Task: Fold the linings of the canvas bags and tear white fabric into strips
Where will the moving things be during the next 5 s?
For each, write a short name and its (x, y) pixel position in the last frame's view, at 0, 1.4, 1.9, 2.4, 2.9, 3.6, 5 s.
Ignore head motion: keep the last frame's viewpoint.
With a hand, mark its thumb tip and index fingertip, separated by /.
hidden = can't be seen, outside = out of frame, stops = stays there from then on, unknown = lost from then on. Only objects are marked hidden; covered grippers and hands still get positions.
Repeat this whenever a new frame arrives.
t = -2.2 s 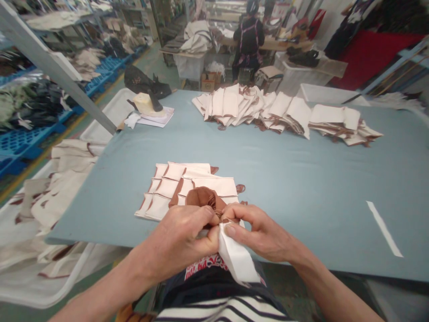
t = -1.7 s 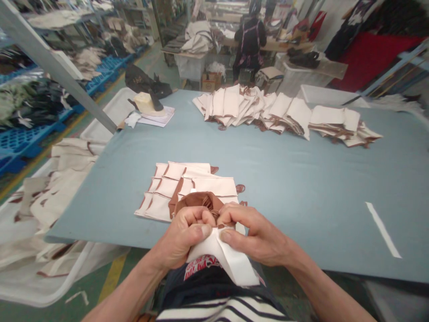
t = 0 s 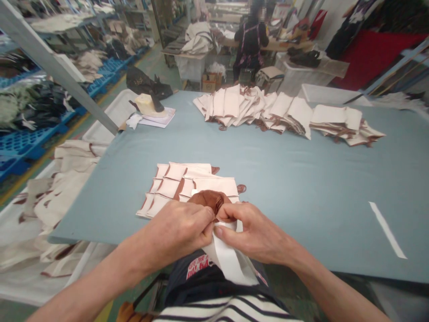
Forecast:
cream canvas bag with brown lining: (216, 228) (219, 232) (217, 231) (215, 234) (216, 237) (217, 224) (224, 226)
white fabric strip: (229, 258) (230, 259) (232, 261) (227, 266) (228, 269) (230, 268) (237, 286)
left hand: (203, 220)/(202, 235) (206, 228)/(209, 235) (211, 227)/(213, 235) (210, 231)/(213, 243) (208, 237)/(220, 237) (213, 234)/(210, 249) (227, 246)/(217, 259)
right hand: (221, 230)/(227, 233) (217, 231)/(225, 238) (223, 234)/(226, 239) (221, 236)/(221, 239) (225, 237)/(220, 241) (232, 231)/(224, 241) (240, 243)/(231, 249)

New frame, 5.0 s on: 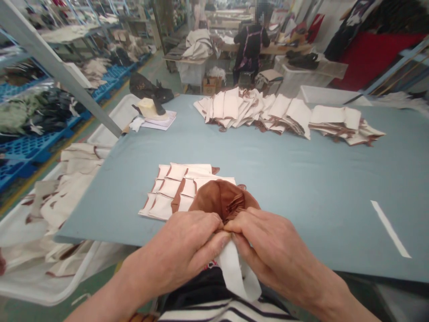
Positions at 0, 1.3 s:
cream canvas bag with brown lining: (221, 217) (258, 264)
white fabric strip: (232, 271) (294, 292)
left hand: (223, 236)/(215, 248) (271, 283)/(250, 288)
right hand: (235, 232)/(228, 239) (269, 256)/(267, 260)

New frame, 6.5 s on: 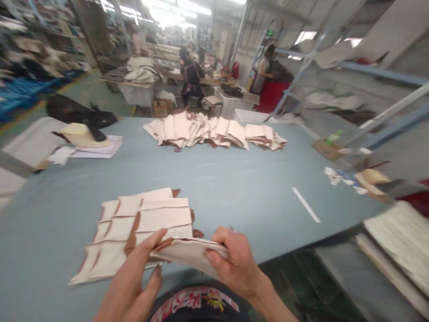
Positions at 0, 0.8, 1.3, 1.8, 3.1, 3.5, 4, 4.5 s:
cream canvas bag with brown lining: (188, 253) (184, 276) (174, 291) (178, 289) (160, 276) (155, 265) (157, 267) (152, 267)
left hand: (160, 265)/(166, 235) (156, 272)/(162, 260) (171, 289)/(172, 303) (180, 288)/(175, 301) (158, 245)/(158, 270) (164, 250)/(157, 280) (161, 258)/(150, 280) (161, 260)/(144, 285)
right hand: (207, 248)/(211, 255) (200, 260)/(205, 265) (182, 286)/(190, 284) (174, 277)/(188, 276) (171, 264)/(176, 268) (170, 258)/(180, 267) (166, 261)/(178, 272) (164, 270)/(175, 279)

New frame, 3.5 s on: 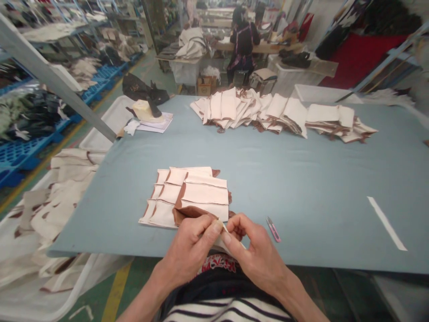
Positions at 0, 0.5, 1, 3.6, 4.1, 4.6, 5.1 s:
cream canvas bag with brown lining: (209, 233) (210, 235) (204, 233) hidden (259, 207) (221, 230) (227, 229)
white fabric strip: (387, 224) (387, 224) (387, 224) (361, 202) (309, 171) (213, 205) (222, 205)
left hand: (219, 222)/(211, 246) (217, 229)/(205, 243) (214, 229)/(199, 246) unknown
right hand: (223, 231)/(230, 241) (218, 231)/(228, 245) (214, 238)/(223, 249) (349, 201)/(349, 202) (297, 183)/(293, 189) (236, 220)/(241, 226) (249, 211)/(244, 204)

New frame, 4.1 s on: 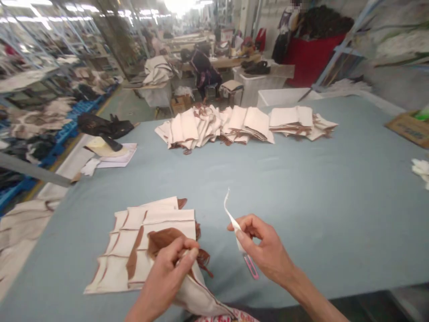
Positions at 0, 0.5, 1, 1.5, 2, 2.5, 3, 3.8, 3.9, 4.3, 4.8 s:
cream canvas bag with brown lining: (189, 277) outside outside outside outside outside outside outside outside outside outside
white fabric strip: (234, 222) (110, 313) outside outside outside (148, 303) (142, 321) outside outside outside outside
left hand: (197, 247)/(196, 254) outside/(128, 302) outside outside outside outside outside outside outside (107, 314)/outside (109, 320)/outside
right hand: (235, 230)/(235, 236) (154, 310)/(159, 320) (163, 297)/(162, 284) outside outside (150, 287)/(147, 289) (158, 286)/(162, 302) outside outside outside outside

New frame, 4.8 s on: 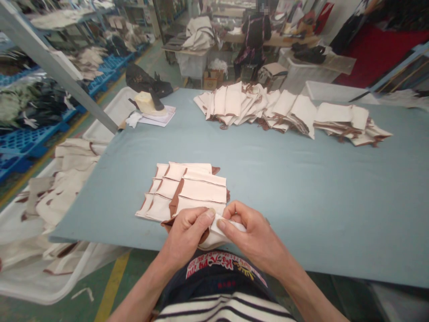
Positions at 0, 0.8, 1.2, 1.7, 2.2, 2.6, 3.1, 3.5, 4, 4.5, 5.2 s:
cream canvas bag with brown lining: (206, 233) (204, 236) (203, 234) (203, 234) (201, 235) (198, 234) (199, 229) (203, 231) (233, 255) (240, 259) (244, 273)
white fabric strip: (228, 227) (221, 228) (221, 227) (222, 227) (221, 227) (217, 218) (223, 212) (225, 226) (229, 234) (233, 253) (245, 268)
left hand: (213, 212)/(200, 236) (205, 231)/(203, 238) (209, 235)/(206, 237) (212, 232)/(208, 239) (210, 232)/(206, 238) (210, 229)/(211, 238) (216, 229)/(222, 240) (216, 235)/(214, 244) (216, 228)/(214, 240) (218, 243)/(215, 254) (230, 254)/(237, 265)

